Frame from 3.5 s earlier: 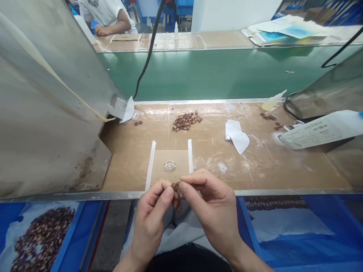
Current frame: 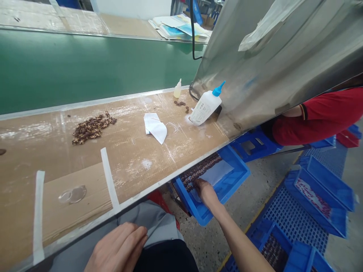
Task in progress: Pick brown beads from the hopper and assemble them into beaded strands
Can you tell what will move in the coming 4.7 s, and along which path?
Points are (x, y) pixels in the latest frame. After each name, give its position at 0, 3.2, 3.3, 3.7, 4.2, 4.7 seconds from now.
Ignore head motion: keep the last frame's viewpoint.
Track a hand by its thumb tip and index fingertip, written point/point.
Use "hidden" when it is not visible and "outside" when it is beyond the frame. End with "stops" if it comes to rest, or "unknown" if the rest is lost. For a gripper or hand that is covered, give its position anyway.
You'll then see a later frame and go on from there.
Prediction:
small round brown disc: hidden hidden hidden outside (35, 262) outside
small copper-brown bead piece: hidden (117, 164) (117, 163) (117, 171) (50, 252) outside
right hand: (190, 188)/(193, 187) (121, 164)/(118, 165) (121, 165)/(119, 166) (115, 171)/(120, 171) (42, 252)/(68, 234) outside/(41, 271)

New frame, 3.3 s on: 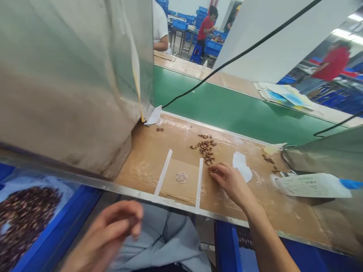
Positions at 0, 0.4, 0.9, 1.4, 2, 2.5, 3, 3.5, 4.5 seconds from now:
small round brown disc: hidden (168, 201) (175, 197) (178, 208) (161, 185) (158, 184) (157, 184) (159, 186) (163, 187)
small copper-brown bead piece: (210, 170) (212, 176) (186, 199) (181, 207) (187, 177) (183, 178) stops
left hand: (143, 213)/(149, 213) (168, 203)/(168, 197) (176, 197)/(173, 193) (181, 204)/(177, 212) (160, 187)/(163, 182) (157, 183)/(161, 178) (157, 183)/(161, 179) (158, 184)/(162, 180) (162, 185)/(166, 183)
right hand: (213, 173)/(209, 172) (213, 176)/(211, 177) (191, 197)/(191, 196) (180, 207)/(181, 207) (192, 177)/(191, 176) (188, 178)/(185, 179) (187, 179)/(181, 179) (188, 179)/(182, 179) (190, 179)/(183, 178)

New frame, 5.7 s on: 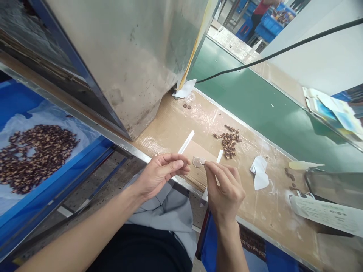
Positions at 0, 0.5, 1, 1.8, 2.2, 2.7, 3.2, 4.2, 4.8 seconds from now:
small round brown disc: (185, 162) (195, 175) (200, 180) (200, 180) (201, 182) (201, 180) (201, 180) (204, 182) (209, 185)
small copper-brown bead piece: (203, 163) (211, 177) (212, 179) (214, 180) (212, 181) (208, 180) (207, 180) (208, 182) (213, 187)
left hand: (186, 162)/(189, 161) (196, 172)/(193, 171) (199, 179)/(195, 174) (201, 179)/(199, 177) (202, 180)/(199, 177) (201, 179)/(197, 176) (202, 179)/(197, 175) (209, 177)/(200, 175) (207, 185)/(198, 202)
right hand: (210, 167)/(205, 165) (216, 179)/(216, 176) (217, 181)/(217, 177) (220, 181)/(219, 179) (216, 182)/(217, 180) (213, 182)/(214, 181) (212, 182)/(213, 181) (212, 185)/(213, 184) (217, 188)/(221, 187)

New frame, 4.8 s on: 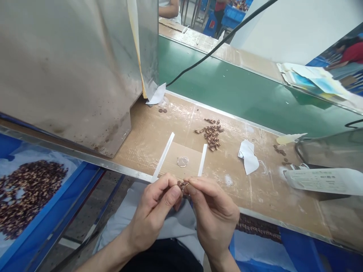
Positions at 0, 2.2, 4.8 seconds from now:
small round brown disc: (181, 185) (238, 225) hidden
small copper-brown bead piece: (185, 187) (240, 228) hidden
right hand: (190, 186)/(189, 185) (232, 226)/(235, 228) unknown

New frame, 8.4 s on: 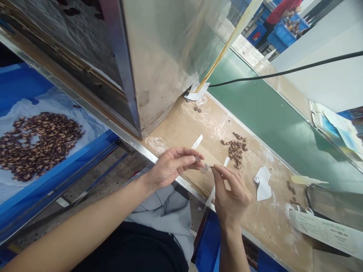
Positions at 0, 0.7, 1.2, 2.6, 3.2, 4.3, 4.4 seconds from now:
small round brown disc: (197, 158) (199, 162) (205, 171) (215, 182) (215, 181) (220, 183) (219, 183)
small copper-brown bead piece: (212, 167) (220, 169) (225, 171) (221, 182) (221, 181) (222, 184) (222, 184)
left hand: (197, 158)/(200, 156) (199, 161)/(201, 159) (206, 169)/(207, 168) (217, 180)/(213, 178) (217, 179)/(212, 178) (226, 181)/(216, 179) (225, 181)/(215, 180)
right hand: (216, 169)/(213, 167) (224, 172)/(223, 170) (228, 176)/(229, 174) (225, 183)/(225, 181) (225, 182)/(225, 181) (225, 186)/(227, 186) (224, 187)/(228, 188)

